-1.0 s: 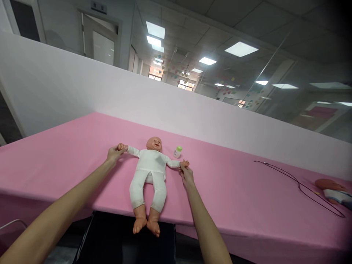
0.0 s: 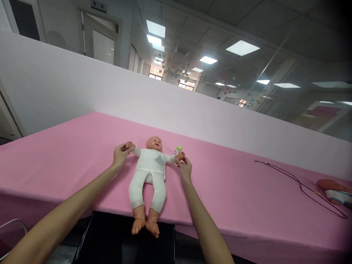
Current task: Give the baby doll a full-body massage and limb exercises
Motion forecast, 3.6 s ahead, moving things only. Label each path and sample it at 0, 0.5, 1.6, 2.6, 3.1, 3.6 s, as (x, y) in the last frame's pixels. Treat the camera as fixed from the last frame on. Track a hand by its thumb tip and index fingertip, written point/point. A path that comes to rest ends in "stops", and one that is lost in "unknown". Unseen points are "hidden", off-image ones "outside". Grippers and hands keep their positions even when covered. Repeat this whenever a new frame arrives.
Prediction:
left hand: (134, 148)/(132, 147) (136, 149)/(135, 147) (125, 148)/(122, 150) (128, 148)/(125, 150) (145, 159)/(145, 161) (136, 149)/(135, 148)
right hand: (176, 159)/(178, 156) (173, 159)/(175, 157) (182, 160)/(183, 163) (179, 160)/(182, 162) (165, 165)/(164, 161) (174, 159)/(177, 157)

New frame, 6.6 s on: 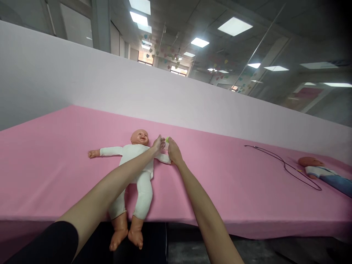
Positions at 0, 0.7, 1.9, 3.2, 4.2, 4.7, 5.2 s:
left hand: (161, 133)/(167, 137) (144, 132)/(160, 136) (123, 155)/(124, 150) (126, 132)/(122, 137) (119, 157)/(121, 156) (130, 138)/(123, 141) (114, 163)/(118, 163)
right hand: (168, 145)/(166, 137) (143, 140)/(148, 129) (152, 157)/(155, 153) (155, 139)/(155, 142) (157, 161)/(156, 156) (153, 141)/(154, 143) (158, 169)/(156, 165)

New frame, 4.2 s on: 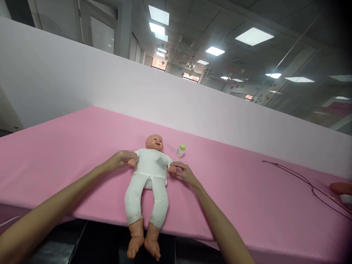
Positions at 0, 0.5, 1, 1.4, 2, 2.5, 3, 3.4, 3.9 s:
left hand: (136, 162)/(137, 161) (144, 143)/(138, 145) (131, 167)/(133, 167) (141, 142)/(138, 139) (135, 155)/(137, 151) (140, 147)/(139, 144) (143, 143)/(139, 143) (129, 170)/(134, 170) (143, 141)/(138, 145)
right hand: (172, 170)/(170, 164) (166, 148)/(167, 150) (173, 178)/(170, 173) (172, 148)/(171, 147) (172, 166)/(171, 160) (173, 153)/(174, 148) (169, 149)/(168, 148) (173, 177)/(169, 174) (167, 145)/(167, 150)

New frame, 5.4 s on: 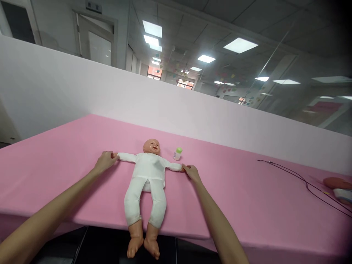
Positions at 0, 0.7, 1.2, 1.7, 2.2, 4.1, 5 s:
left hand: (119, 156)/(115, 157) (173, 142)/(177, 149) unknown
right hand: (183, 164)/(185, 168) (179, 157)/(177, 148) (162, 153)/(166, 142) unknown

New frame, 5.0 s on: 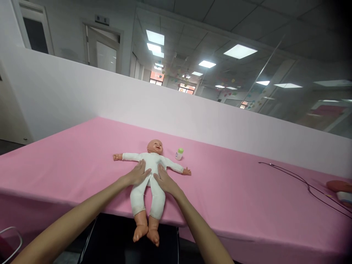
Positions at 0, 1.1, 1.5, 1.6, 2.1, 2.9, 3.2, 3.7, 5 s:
left hand: (151, 169)/(145, 161) (149, 168)/(144, 161) (162, 168)/(159, 159) (160, 163)/(156, 156) (142, 174)/(138, 164) (136, 228)/(137, 217) (131, 193)/(133, 192) (139, 171)/(140, 170) (120, 209)/(122, 200)

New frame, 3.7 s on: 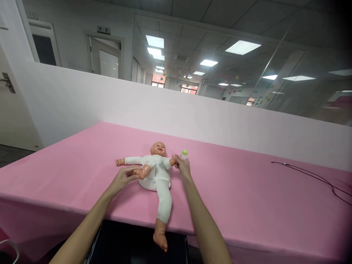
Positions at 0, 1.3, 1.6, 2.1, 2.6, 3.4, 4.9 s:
left hand: (141, 175)/(142, 175) (122, 216)/(125, 207) (133, 195)/(134, 187) (136, 187)/(138, 180) (131, 196)/(131, 188) (123, 230)/(125, 220) (148, 170)/(149, 170)
right hand: (174, 155)/(175, 161) (190, 160)/(193, 163) (178, 153)/(178, 155) (180, 151)/(182, 156) (182, 152)/(182, 155) (188, 161)/(192, 166) (164, 161)/(164, 166)

